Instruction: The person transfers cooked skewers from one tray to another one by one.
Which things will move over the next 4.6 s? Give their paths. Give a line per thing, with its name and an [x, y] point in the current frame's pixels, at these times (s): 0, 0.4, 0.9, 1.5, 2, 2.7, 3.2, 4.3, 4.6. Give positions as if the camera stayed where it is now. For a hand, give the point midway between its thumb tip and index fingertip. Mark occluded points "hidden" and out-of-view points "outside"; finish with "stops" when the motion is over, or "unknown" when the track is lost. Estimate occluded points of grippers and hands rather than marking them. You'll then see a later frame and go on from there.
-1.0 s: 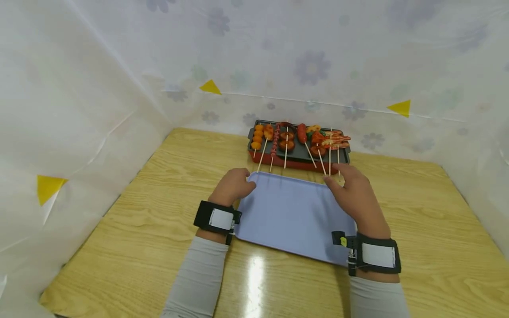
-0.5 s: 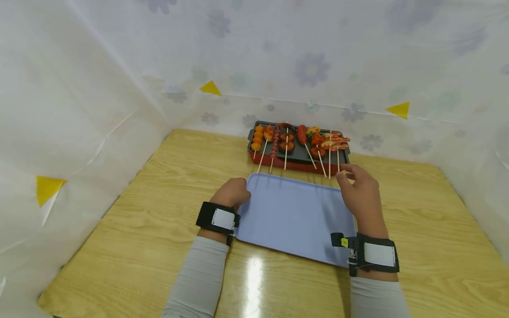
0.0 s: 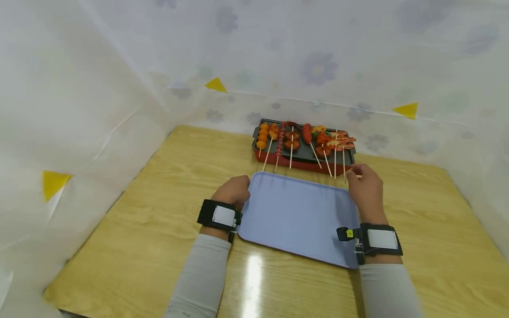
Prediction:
shrimp skewer: [344, 147] [344, 147] [344, 147] [344, 149] [347, 150] [353, 150] [357, 149] [363, 157] [361, 161]
right hand: [354, 167] [349, 166] [347, 167] [342, 170] [342, 173] [347, 174] [351, 176] [354, 188] [356, 192]

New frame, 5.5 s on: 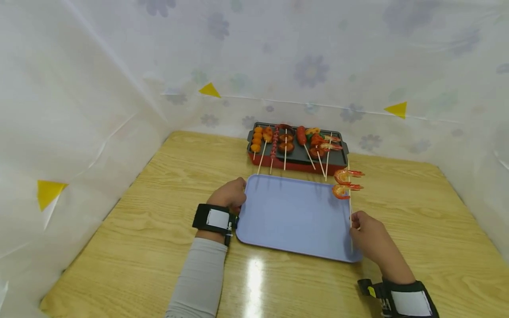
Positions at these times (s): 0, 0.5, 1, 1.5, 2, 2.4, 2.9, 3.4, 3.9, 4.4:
shrimp skewer: [348, 189] [346, 197] [344, 203] stops
right hand: [354, 225] [353, 231] [352, 234] [352, 229] [343, 210] [343, 210] [345, 210] [350, 189] [342, 175] [340, 169]

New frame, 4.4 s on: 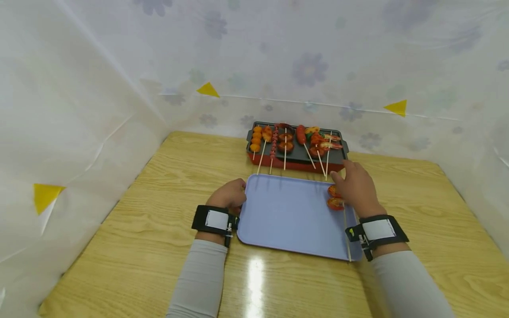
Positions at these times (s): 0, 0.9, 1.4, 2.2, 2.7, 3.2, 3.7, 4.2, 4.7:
shrimp skewer: [329, 147] [329, 146] [330, 146] [334, 147] [338, 149] [341, 147] [346, 143] [342, 147] [350, 153]
right hand: [340, 168] [333, 163] [333, 166] [332, 172] [333, 176] [335, 177] [339, 176] [340, 178] [347, 185]

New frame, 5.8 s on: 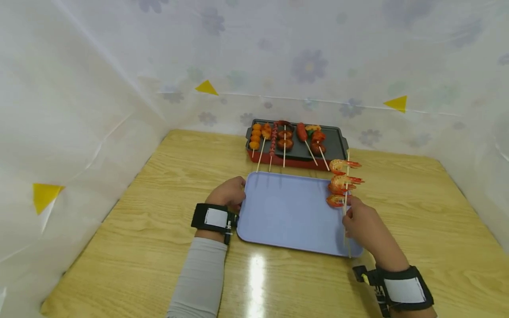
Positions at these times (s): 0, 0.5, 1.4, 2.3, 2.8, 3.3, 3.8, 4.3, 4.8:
shrimp skewer: [346, 183] [333, 195] [329, 200] stops
right hand: [348, 210] [337, 223] [337, 213] [335, 195] [338, 170] [330, 153] [329, 152] [324, 159] [321, 164]

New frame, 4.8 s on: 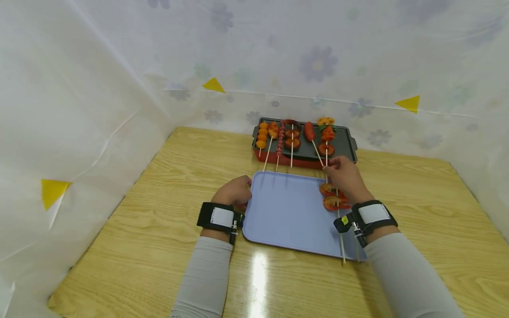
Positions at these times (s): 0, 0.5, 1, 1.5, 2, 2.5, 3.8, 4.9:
mixed vegetable skewer: [327, 148] [327, 148] [330, 148] [331, 149] [333, 150] [336, 153] [335, 205] [325, 215]
right hand: [329, 165] [329, 169] [327, 170] [328, 170] [330, 174] [333, 178] [338, 235] [338, 208]

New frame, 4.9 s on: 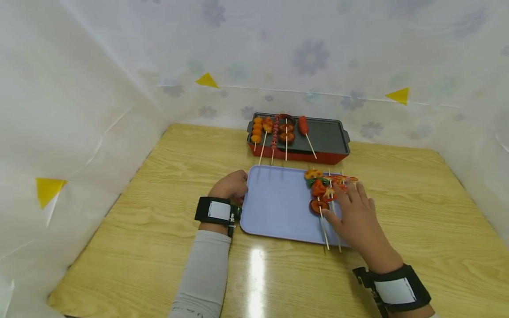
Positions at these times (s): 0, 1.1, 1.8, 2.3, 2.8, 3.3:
right hand: [332, 200] [343, 180] [318, 146] [310, 137] [309, 143] [315, 141]

